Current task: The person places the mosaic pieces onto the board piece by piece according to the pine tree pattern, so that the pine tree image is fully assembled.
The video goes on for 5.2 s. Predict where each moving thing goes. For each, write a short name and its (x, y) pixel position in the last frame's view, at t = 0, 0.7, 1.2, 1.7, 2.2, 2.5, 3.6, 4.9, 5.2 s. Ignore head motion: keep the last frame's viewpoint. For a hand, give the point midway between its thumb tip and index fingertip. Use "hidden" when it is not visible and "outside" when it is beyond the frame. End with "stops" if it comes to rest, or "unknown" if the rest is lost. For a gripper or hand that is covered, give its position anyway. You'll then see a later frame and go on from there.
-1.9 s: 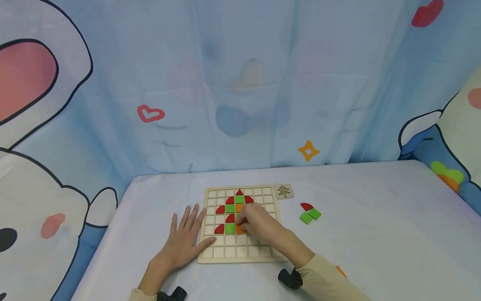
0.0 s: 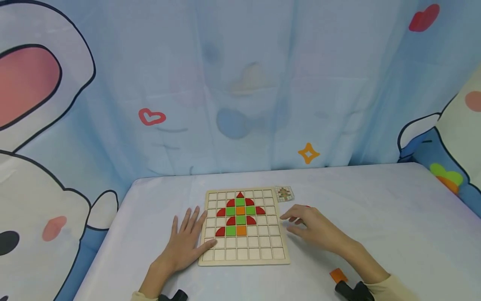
green square tile: (306, 220) (305, 220) (306, 221) (306, 221) (301, 223) (287, 222) (253, 230) stops
right hand: (295, 223) (313, 221) (314, 223) (314, 223) (311, 224) (296, 222) (263, 225) stops

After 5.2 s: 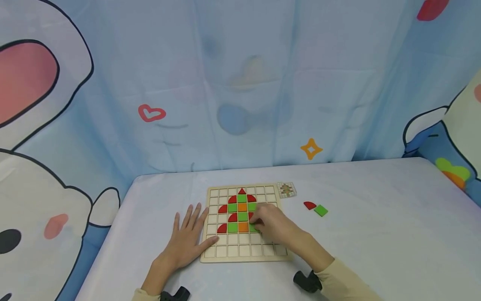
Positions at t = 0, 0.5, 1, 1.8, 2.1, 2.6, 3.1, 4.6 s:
red quarter-circle tile: (310, 205) (310, 205) (310, 204) (309, 203) (310, 203) (303, 203) (267, 222) (264, 227)
right hand: (266, 224) (292, 214) (315, 205) (318, 204) (318, 204) (310, 207) (277, 220) (274, 224)

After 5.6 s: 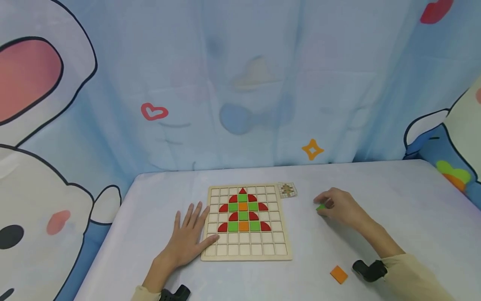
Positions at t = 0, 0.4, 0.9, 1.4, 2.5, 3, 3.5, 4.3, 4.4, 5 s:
green square tile: (322, 208) (322, 208) (322, 208) (323, 207) (255, 230) (245, 237) stops
right hand: (327, 207) (332, 209) (332, 209) (333, 209) (264, 225) (256, 233) (255, 233) (256, 235) (258, 235) (292, 249)

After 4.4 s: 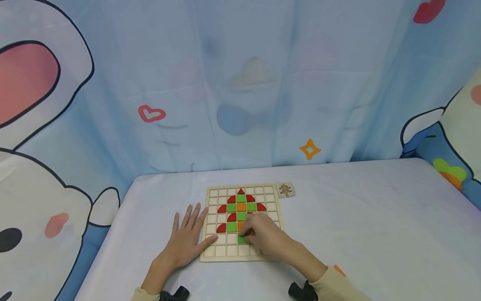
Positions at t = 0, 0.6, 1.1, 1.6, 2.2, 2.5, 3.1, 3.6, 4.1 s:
orange square tile: (339, 271) (339, 271) (337, 275) (337, 274) (320, 266) (287, 255) (247, 244) (242, 249) (243, 251)
right hand: (256, 235) (290, 249) (343, 276) (344, 273) (329, 266) (296, 254) (255, 244) (250, 245) (251, 247)

